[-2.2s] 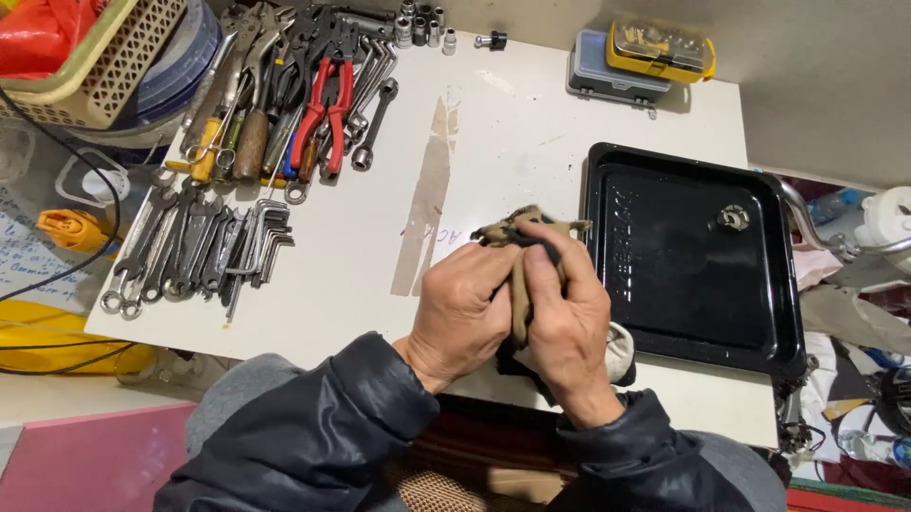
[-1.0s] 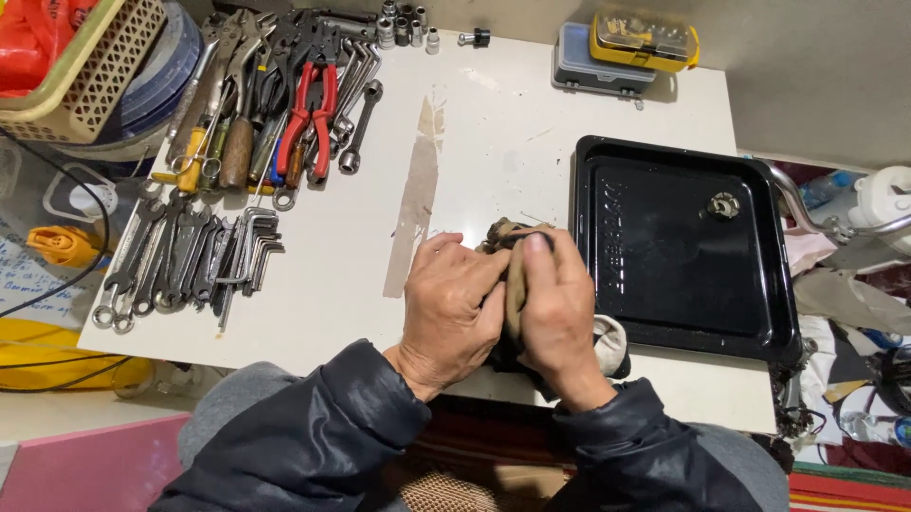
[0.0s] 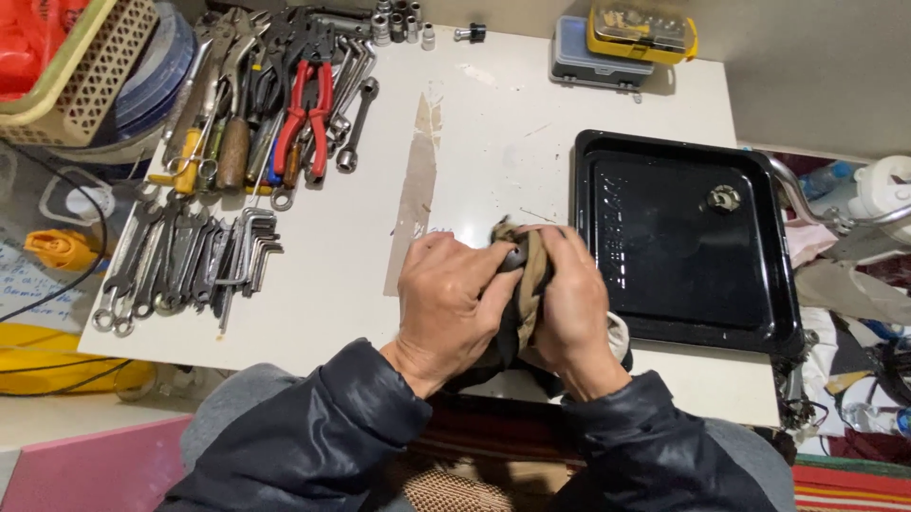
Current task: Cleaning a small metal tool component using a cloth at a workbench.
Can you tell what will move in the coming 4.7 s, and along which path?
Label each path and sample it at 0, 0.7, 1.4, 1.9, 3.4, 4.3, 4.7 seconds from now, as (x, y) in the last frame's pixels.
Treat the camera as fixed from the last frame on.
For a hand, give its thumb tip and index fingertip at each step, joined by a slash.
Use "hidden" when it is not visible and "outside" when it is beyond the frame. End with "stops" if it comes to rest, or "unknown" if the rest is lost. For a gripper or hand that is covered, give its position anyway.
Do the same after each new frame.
small dark metal ring: (512, 257) (515, 263) (515, 264) (507, 260) hidden (522, 279) hidden
left hand: (517, 267)/(512, 250) (519, 275)/(515, 255) (516, 274)/(521, 259) (510, 269)/(511, 244) (505, 282)/(517, 269) (528, 288)/(529, 269) (499, 271)/(514, 249)
right hand: (550, 237)/(514, 230) (539, 236)/(511, 235) (542, 233)/(508, 236) (558, 224)/(526, 215) (539, 246)/(514, 259) (548, 223)/(527, 245) (530, 237)/(518, 226)

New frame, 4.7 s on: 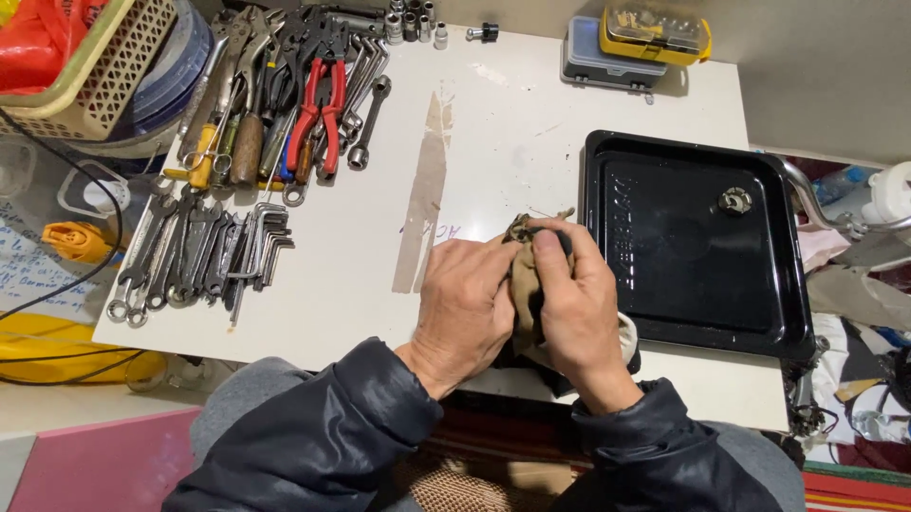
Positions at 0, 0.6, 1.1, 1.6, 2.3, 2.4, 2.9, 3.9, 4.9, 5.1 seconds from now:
tan and black striped cloth: (530, 284) (537, 283) (529, 276) (540, 284) (551, 285) (545, 282) (542, 289) (531, 287) (536, 293) (545, 294)
left hand: (509, 270)/(525, 248) (526, 275)/(540, 260) (514, 264)/(532, 260) (528, 266)/(536, 252) (541, 276)/(541, 247) (533, 274)/(541, 251) (532, 278)/(539, 256) (520, 271)/(530, 262) (530, 269)/(540, 256) (541, 267)/(543, 252)
right hand: (540, 237)/(529, 226) (565, 232)/(539, 226) (539, 245)/(528, 217) (568, 230)/(541, 215) (580, 229)/(556, 220) (566, 242)/(553, 225) (567, 233)/(532, 234) (566, 239)/(531, 221) (562, 242)/(534, 252) (580, 237)/(554, 248)

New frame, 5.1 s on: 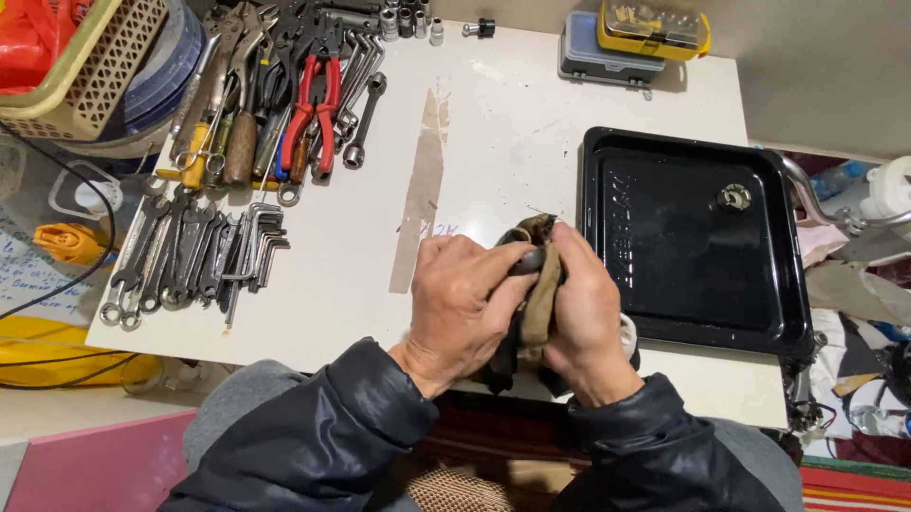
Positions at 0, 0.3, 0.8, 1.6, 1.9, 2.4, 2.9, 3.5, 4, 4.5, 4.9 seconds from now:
tan and black striped cloth: (537, 296) (519, 286) (544, 289) (531, 294) (529, 295) (530, 283) (567, 259) (523, 287) (551, 277) (574, 282) (571, 279)
small dark metal ring: (527, 260) (527, 260) (529, 261) (510, 252) (503, 243) (473, 217) (497, 243) (489, 244) (499, 245) (526, 282) (521, 268)
left hand: (531, 269)/(533, 254) (520, 274)/(522, 292) (532, 269)/(530, 259) (527, 263)/(522, 236) (521, 249)/(518, 229) (485, 219)/(482, 205) (513, 267)/(505, 237) (500, 244)/(500, 220) (509, 249)/(504, 221) (536, 290)/(540, 262) (527, 274)/(533, 249)
right hand: (571, 237)/(545, 249) (538, 247)/(524, 214) (587, 231)/(541, 214) (597, 218)/(559, 210) (602, 217)/(558, 204) (540, 291)/(550, 246) (537, 271)/(538, 247) (546, 294)/(535, 295) (582, 244)/(569, 233) (590, 249)/(583, 228) (642, 239)/(527, 224)

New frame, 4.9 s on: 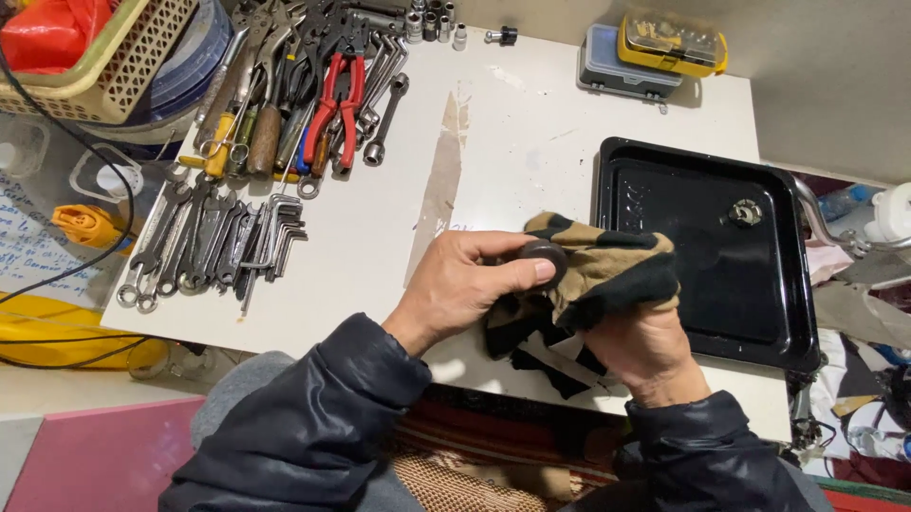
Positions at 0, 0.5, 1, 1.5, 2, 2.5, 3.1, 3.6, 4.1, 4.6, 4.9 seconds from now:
tan and black striped cloth: (591, 277) (556, 280) (557, 283) (566, 286) (561, 294) (564, 270) (544, 267) (558, 268) (554, 269) (562, 282) (552, 265)
small dark metal ring: (541, 265) (532, 258) (524, 252) (528, 253) (523, 238) (543, 251) (537, 260) stops
left hand: (547, 270)/(553, 247) (545, 279)/(541, 268) (539, 263)/(530, 248) (538, 257)/(540, 246) (534, 241)/(538, 220) (563, 256)/(551, 227) (530, 266)/(540, 251) (541, 274)/(539, 259) (536, 271)/(541, 254) (528, 230)/(539, 248) (517, 231)/(541, 248)
right hand: (664, 240)/(548, 223) (514, 276)/(528, 206) (535, 272)/(540, 220) (564, 337)/(555, 222) (557, 306)/(563, 236) (594, 305)/(575, 220) (553, 279)/(547, 221) (566, 228)/(541, 229) (563, 250)/(544, 234) (574, 271)/(558, 226) (563, 301)/(531, 260)

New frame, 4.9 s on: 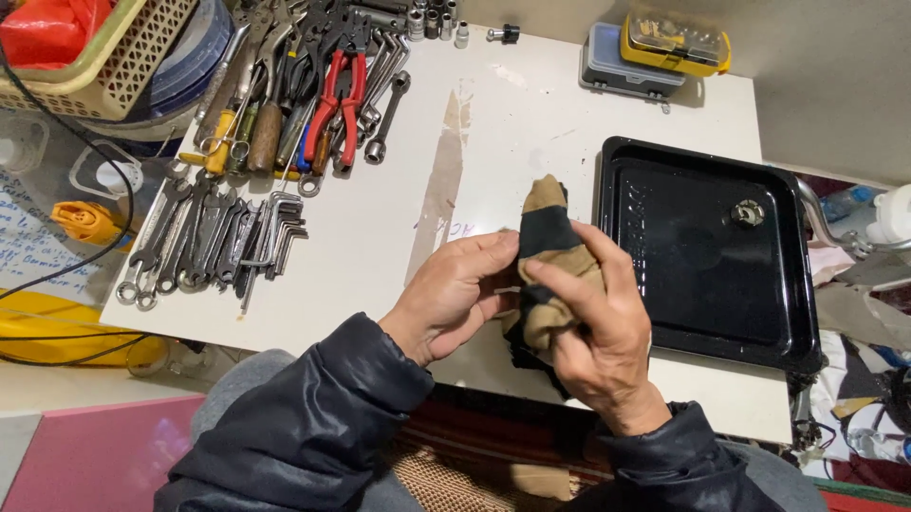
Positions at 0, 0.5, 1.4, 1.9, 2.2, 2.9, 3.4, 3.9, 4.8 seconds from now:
tan and black striped cloth: (552, 267) (570, 274) (583, 272) (593, 262) (585, 268) (571, 274) (600, 278) (594, 263) (568, 300)
small dark metal ring: (531, 265) (540, 269) (544, 263) (559, 284) (546, 262) (549, 258) (551, 255) (564, 269) (535, 250)
left hand: (518, 232)/(541, 249) (539, 249)/(546, 278) (531, 237)/(559, 242) (550, 260)/(578, 257) (538, 248)/(563, 235) (546, 259)/(568, 246) (534, 247)/(559, 239) (556, 262)/(576, 246) (524, 239)/(546, 238)
right hand: (564, 303)/(532, 262) (582, 259)/(587, 222) (581, 280)/(583, 226) (587, 240)/(600, 196) (600, 303)/(605, 214) (577, 308)/(573, 236) (608, 301)/(621, 229) (598, 246)/(599, 209) (560, 326)/(570, 257)

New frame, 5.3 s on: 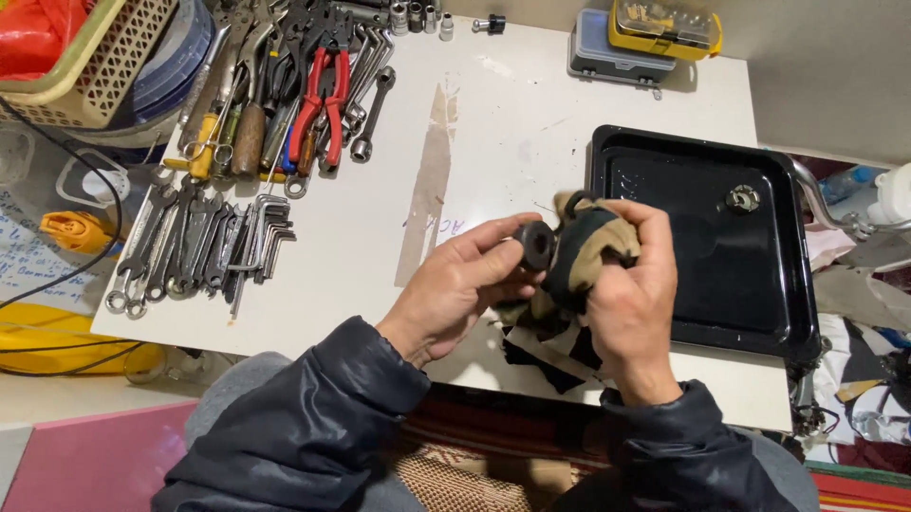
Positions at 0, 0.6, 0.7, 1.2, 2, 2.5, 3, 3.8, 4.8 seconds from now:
tan and black striped cloth: (584, 256) (544, 267) (559, 266) (545, 278) (570, 272) (554, 288) (540, 293) (558, 295) (572, 275)
small dark metal ring: (534, 246) (508, 247) (516, 243) (531, 262) (542, 249) (533, 257) (521, 244) (538, 262) (531, 244)
left hand: (515, 245)/(535, 223) (515, 248)/(531, 216) (513, 248)/(529, 220) (536, 260)/(550, 237) (526, 255)/(542, 224) (520, 249)/(545, 240) (507, 235)/(530, 227) (534, 248)/(558, 250) (522, 250)/(535, 218)
right hand: (590, 265)/(597, 195) (535, 274)/(548, 243) (553, 266)/(569, 250) (566, 223)/(559, 215) (604, 214)/(590, 215) (556, 239)/(558, 224) (545, 265)/(550, 252) (559, 244)/(564, 230) (585, 238)/(596, 213)

